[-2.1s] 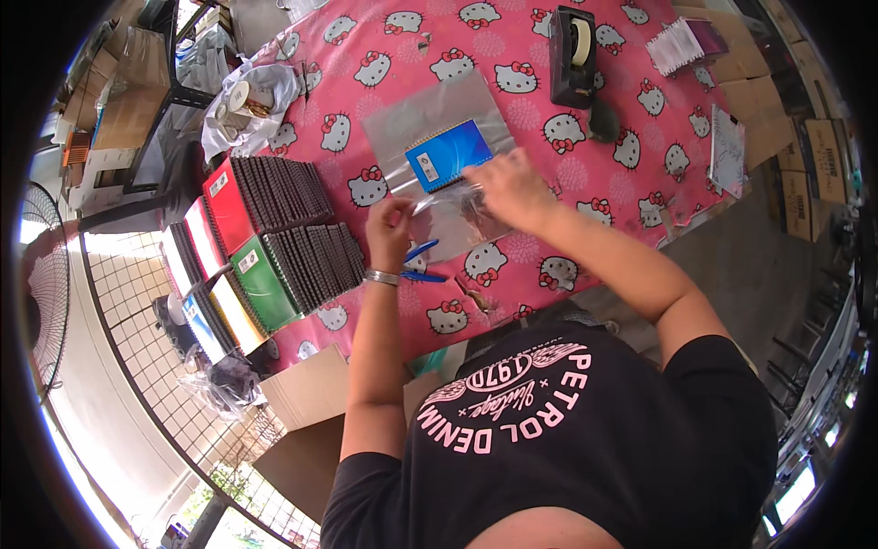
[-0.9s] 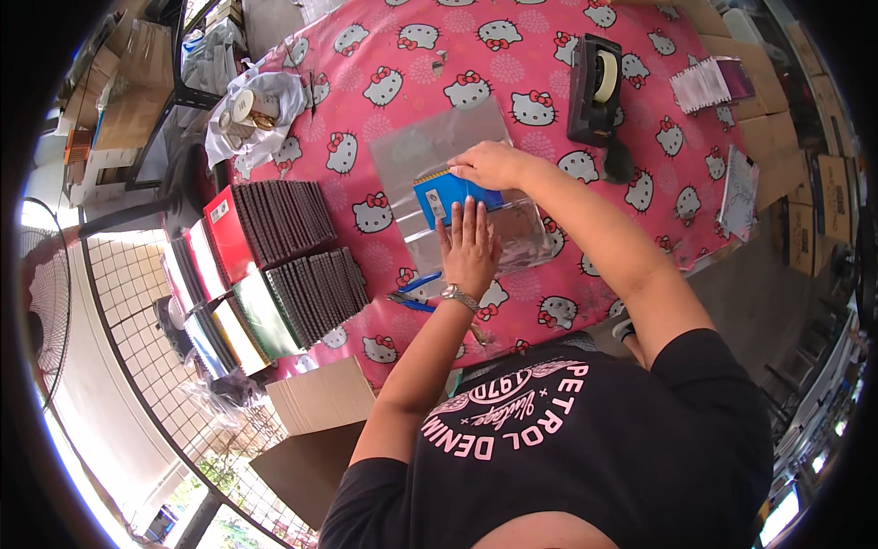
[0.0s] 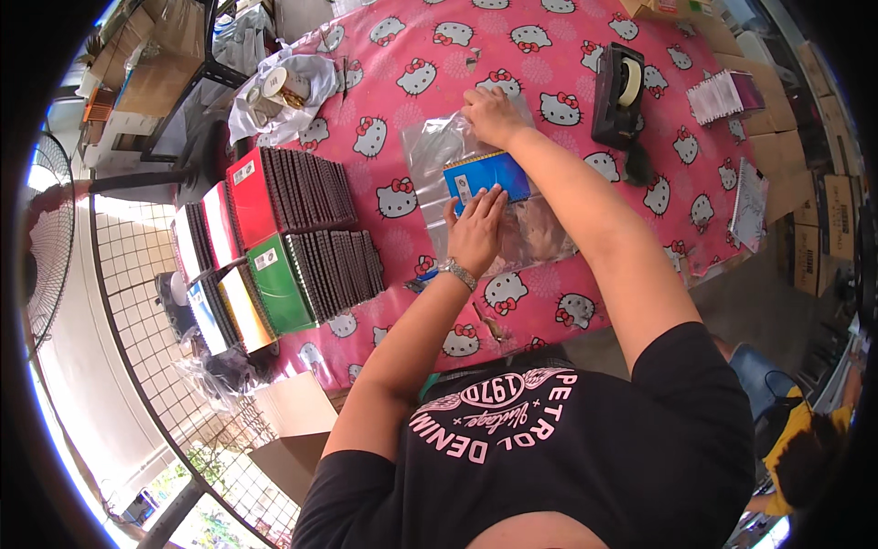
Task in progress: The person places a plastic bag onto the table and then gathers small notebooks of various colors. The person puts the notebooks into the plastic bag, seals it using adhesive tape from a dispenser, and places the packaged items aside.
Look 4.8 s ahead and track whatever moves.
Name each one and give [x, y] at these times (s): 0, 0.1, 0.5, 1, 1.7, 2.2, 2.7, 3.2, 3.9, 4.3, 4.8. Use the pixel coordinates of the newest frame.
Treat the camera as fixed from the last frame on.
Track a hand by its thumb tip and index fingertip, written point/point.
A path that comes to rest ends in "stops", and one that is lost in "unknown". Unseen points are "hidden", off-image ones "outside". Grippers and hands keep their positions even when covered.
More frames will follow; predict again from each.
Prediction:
clear plastic wrapping bag: [480, 165] [479, 167] [480, 182] [487, 183] [481, 176] [489, 178] [482, 174] [483, 179] [486, 183] [478, 184] [490, 177]
open brown cardboard box: [292, 439] [292, 439] [292, 439] [292, 439] [292, 439] [292, 439] [292, 439] [292, 439] [292, 439] [292, 439] [335, 458]
left hand: [501, 216]/[504, 194] [498, 215]/[503, 195] [492, 194]/[478, 166] [468, 173]/[466, 164] [481, 204]/[479, 170] [474, 178]/[473, 167] [476, 190]/[475, 186] [481, 200]/[472, 175] [481, 208]/[483, 185] [483, 213]/[483, 182] [412, 442]/[378, 437]
right hand: [472, 116]/[470, 113] [474, 121]/[471, 121] [489, 159]/[484, 154] [492, 190]/[483, 178] [483, 193]/[475, 180] [514, 214]/[515, 200] [463, 230]/[474, 187] [624, 123]/[621, 126] [490, 185]/[501, 180] [494, 185]/[502, 166] [509, 173]/[518, 152]

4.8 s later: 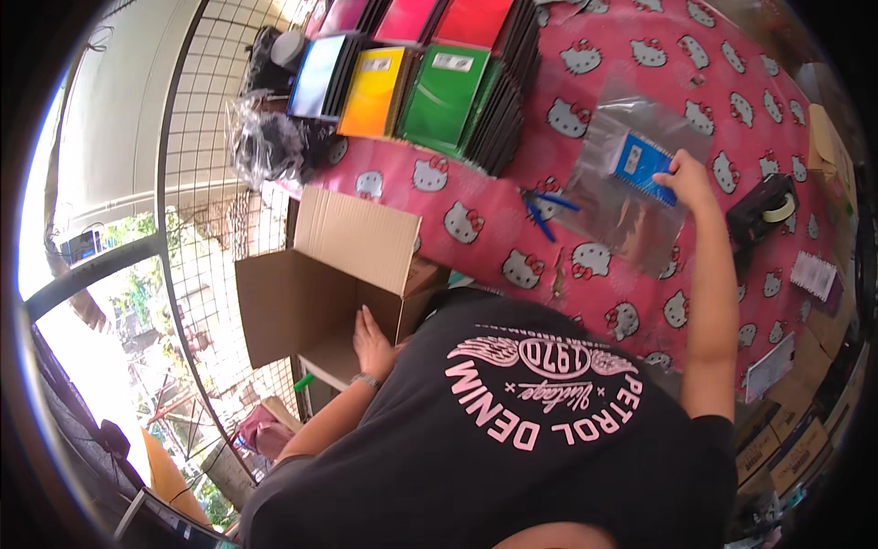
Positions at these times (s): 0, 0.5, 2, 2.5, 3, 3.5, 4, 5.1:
stack of small blue-covered spiral notebooks: [645, 169] [645, 167] [626, 215] [623, 217] [637, 222] [628, 209] stops
clear plastic wrapping bag: [642, 167] [642, 166] [630, 210] [628, 213] [639, 215] [632, 205] stops
open brown cardboard box: [333, 295] [293, 274] [331, 269] stops
left hand: [405, 328]/[379, 301] [348, 297]/[346, 285] [604, 201]/[619, 189] [613, 205]/[629, 193] [598, 224]/[632, 213] [605, 218]/[625, 197] [611, 211]/[620, 188] [577, 220]/[578, 211]
right hand: [658, 177]/[677, 170] [658, 174]/[677, 169] [646, 236]/[646, 203] [641, 220]/[642, 204] [637, 249]/[642, 231] [631, 221]/[637, 222] [756, 224]/[750, 223] [608, 222]/[615, 178]

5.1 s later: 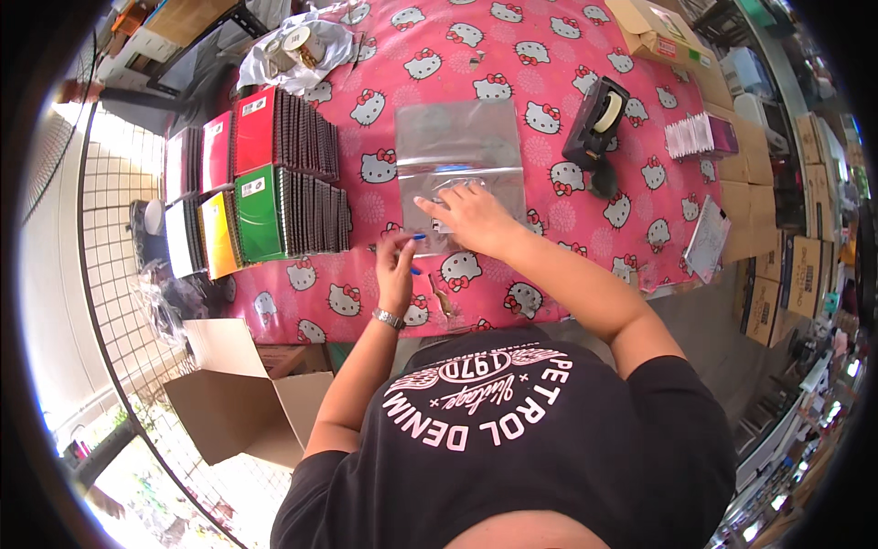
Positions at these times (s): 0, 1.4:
left hand: [423, 247]/[422, 238] [461, 216]/[465, 202]
right hand: [447, 232]/[428, 195] [474, 216]/[469, 193]

